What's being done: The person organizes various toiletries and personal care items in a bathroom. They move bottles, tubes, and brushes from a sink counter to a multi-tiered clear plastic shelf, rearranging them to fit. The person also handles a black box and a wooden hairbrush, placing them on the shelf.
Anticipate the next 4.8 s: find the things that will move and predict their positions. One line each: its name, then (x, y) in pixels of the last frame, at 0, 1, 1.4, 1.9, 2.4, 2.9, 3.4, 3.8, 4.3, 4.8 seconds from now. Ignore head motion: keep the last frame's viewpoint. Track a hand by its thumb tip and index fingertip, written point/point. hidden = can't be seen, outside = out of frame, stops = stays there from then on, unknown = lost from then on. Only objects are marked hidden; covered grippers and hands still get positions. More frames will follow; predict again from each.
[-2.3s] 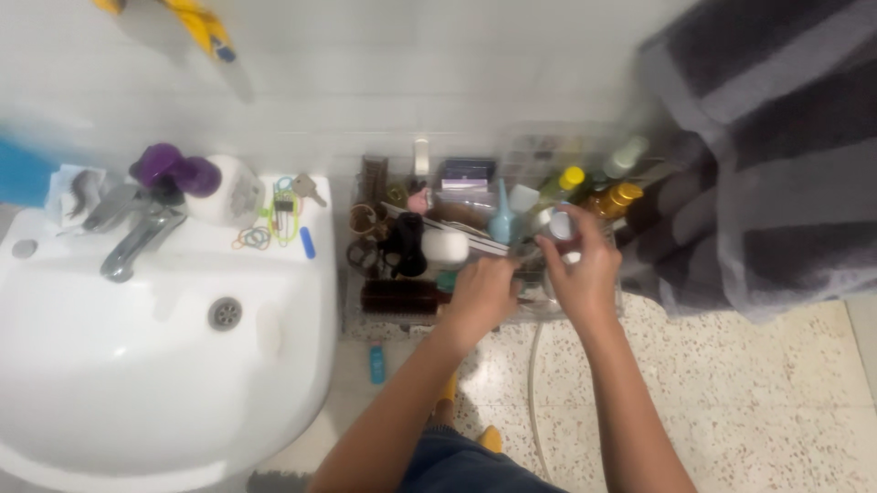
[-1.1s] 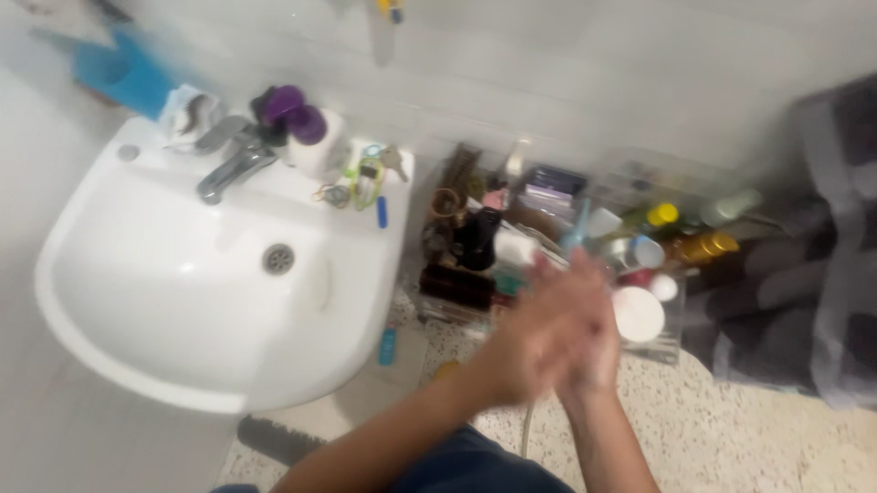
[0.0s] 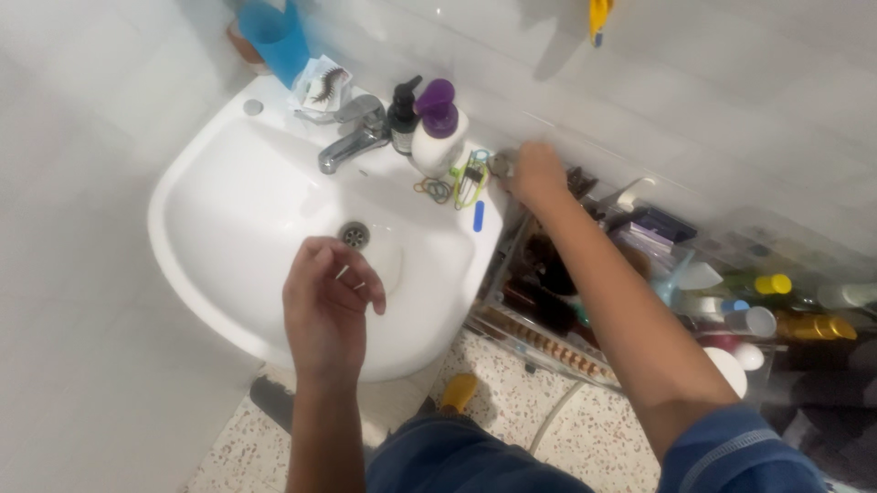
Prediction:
metal key: (503, 164) (506, 249) (483, 427) (484, 410) (506, 338) hidden hidden hidden hidden hidden
translucent white oval case: (389, 267) (389, 267) (389, 267) (389, 267) (389, 267) (389, 267) (389, 267) (407, 294) (449, 359) outside
left hand: (320, 252)/(339, 258) (492, 257)/(483, 220) (488, 460)/(486, 421) (474, 414)/(474, 401) (494, 360)/(484, 335) (459, 403)/(449, 387) (413, 333)/(420, 327) (404, 264)/(401, 257) (429, 380)/(427, 327) outside
right hand: (499, 183)/(502, 156) (523, 264)/(516, 267) (494, 474)/(485, 467) (487, 430)/(486, 423) (507, 350)/(507, 351) (489, 305)/(491, 318) (498, 329)/(502, 327) (461, 440)/(465, 427) (512, 456)/(507, 432) outside

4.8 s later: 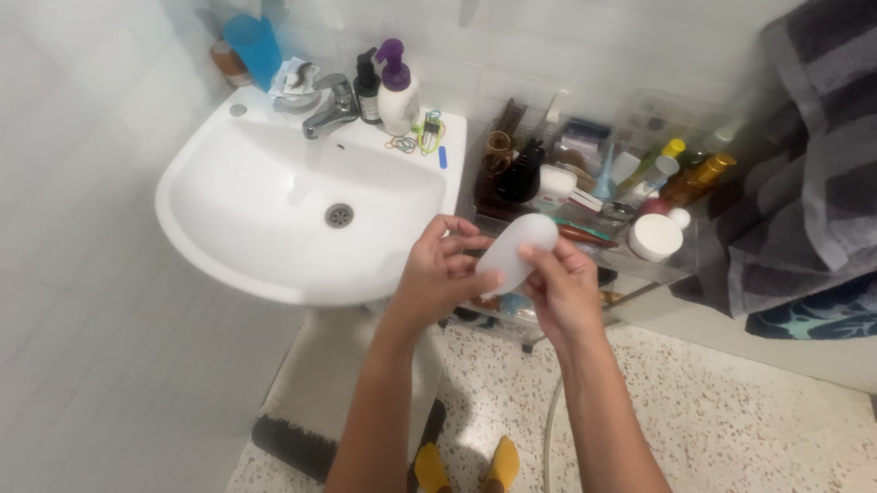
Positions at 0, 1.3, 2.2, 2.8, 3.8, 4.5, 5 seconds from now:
translucent white oval case: (517, 253) (507, 303) (558, 293) hidden hidden (583, 207) (583, 207)
blue bottle with pink cap: (410, 335) (410, 335) (410, 335) (410, 335) (410, 335) (410, 349) (443, 353)
left hand: (497, 277)/(476, 234) (531, 328)/(519, 279) (479, 344)/(453, 317) (487, 354)/(477, 334) (454, 367)/(446, 360) (413, 362)/(404, 354) (444, 366)/(436, 362)
right hand: (525, 245)/(522, 237) (527, 314)/(510, 308) (538, 290)/(550, 278) (543, 220)/(549, 211) (488, 327)/(492, 317) unknown

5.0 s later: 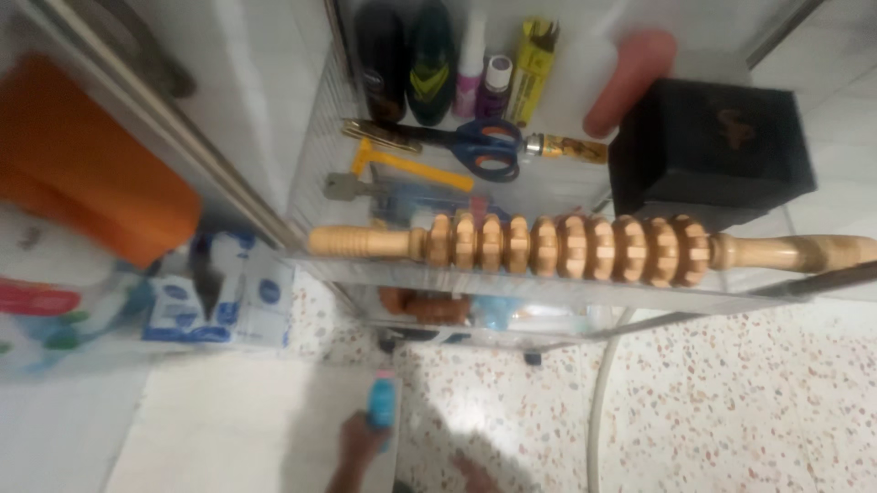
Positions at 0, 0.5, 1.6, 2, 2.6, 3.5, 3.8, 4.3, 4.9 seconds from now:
blue bottle with pink cap: (382, 401) outside hidden hidden outside outside hidden hidden hidden
left hand: (388, 425)/(373, 421) outside unknown
right hand: (448, 477)/(465, 436) outside/(638, 481) unknown

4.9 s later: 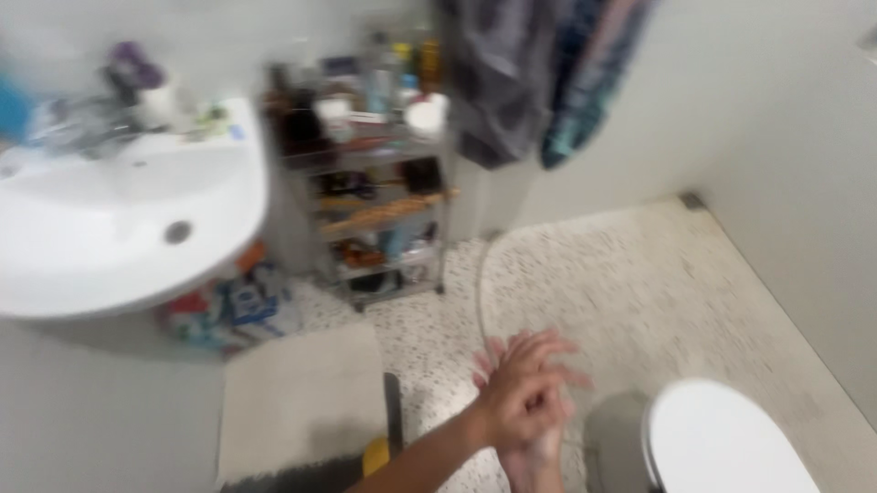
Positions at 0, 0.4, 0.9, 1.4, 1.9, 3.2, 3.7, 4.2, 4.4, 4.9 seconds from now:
oval wooden massage brush: hidden hidden (371, 274) (371, 274) (371, 274) (377, 292) (339, 312) (350, 304) (358, 282) (369, 228)
oval wooden massage brush: hidden hidden hidden hidden (367, 278) (367, 278) (365, 279) (395, 291) (408, 264) (402, 199)
left hand: (569, 404)/(579, 370) (274, 270)/(334, 256) (244, 264)/(259, 253) (346, 270)/(340, 260) (388, 294)/(382, 286) (374, 301)/(369, 290) (340, 318)/(330, 308) (352, 310)/(340, 296) (361, 291)/(348, 275) (367, 235)/(354, 221)
right hand: (552, 371)/(526, 347) (300, 295)/(335, 249) (230, 241)/(227, 251) (358, 267)/(357, 267) (370, 304)/(367, 301) (393, 287)/(389, 283) (361, 291)/(368, 270) (395, 292)/(396, 281) (402, 277)/(406, 265) (401, 216)/(391, 203)

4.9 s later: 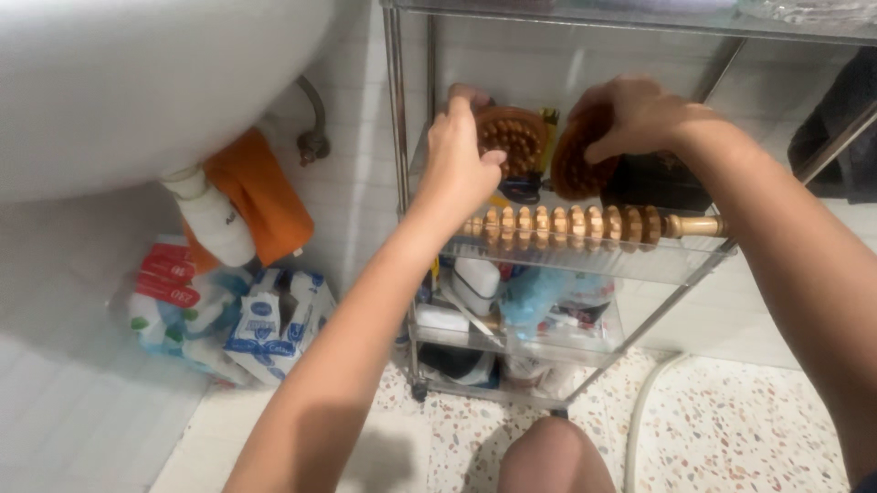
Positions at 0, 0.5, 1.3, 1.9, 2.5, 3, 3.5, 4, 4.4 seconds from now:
oval wooden massage brush: (508, 142) (509, 146) (574, 157) (585, 185) stops
oval wooden massage brush: (584, 151) (580, 176) (572, 200) stops
white case with dark band: (474, 282) (474, 282) (474, 282) (474, 282) (474, 282) (474, 282) (482, 290) (474, 374) (457, 393)
left hand: (499, 156)/(481, 98) (493, 155)/(492, 108) (540, 160)/(554, 120) (524, 160)/(527, 134) (512, 179)/(516, 159) (444, 370)/(444, 353) (444, 374)/(443, 360) (432, 341)/(444, 343) (425, 359)/(432, 366)
right hand: (593, 156)/(578, 120) (580, 177)/(564, 172) (550, 141)/(556, 122) (542, 183)/(582, 161) (546, 179)/(571, 161) (477, 296)/(498, 266) (477, 301)/(504, 290) (478, 368)/(483, 348) (458, 389)/(468, 362)

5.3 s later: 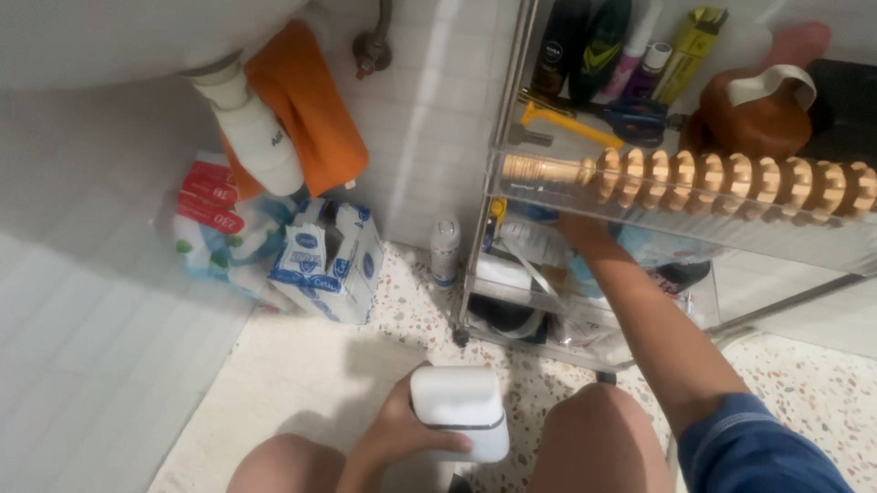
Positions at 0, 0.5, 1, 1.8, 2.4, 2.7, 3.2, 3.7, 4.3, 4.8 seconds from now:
white case with dark band: (459, 412) (494, 391) (462, 385) (398, 366) (408, 380) (404, 383) (407, 395) (398, 393) (388, 419) hidden
blue blister pack: (540, 214) (613, 270) (473, 343) (384, 328) (424, 381) (407, 385) (410, 392) (406, 390) (436, 408) (436, 408)
small bottles with yellow and dark caps: (495, 219) (495, 219) (495, 219) (533, 217) (480, 365) (454, 373) (450, 376) (443, 394) (445, 400) hidden
left hand: (467, 445)/(457, 379) (500, 427)/(496, 367) (478, 419)/(464, 361) (416, 394)/(405, 353) (406, 399)/(414, 357) (403, 391)/(408, 384) (407, 404)/(408, 395) (403, 400)/(398, 387) (400, 398)/(390, 392) (507, 401)/(484, 410)
right hand: (547, 196)/(564, 163) (594, 257)/(612, 220) (522, 360)/(497, 306) (519, 233)/(540, 198) (464, 383)/(480, 348) (447, 392)/(451, 358) (442, 398)/(449, 362) (434, 414)/(447, 375) (483, 400)/(493, 368) (652, 284)/(663, 296)

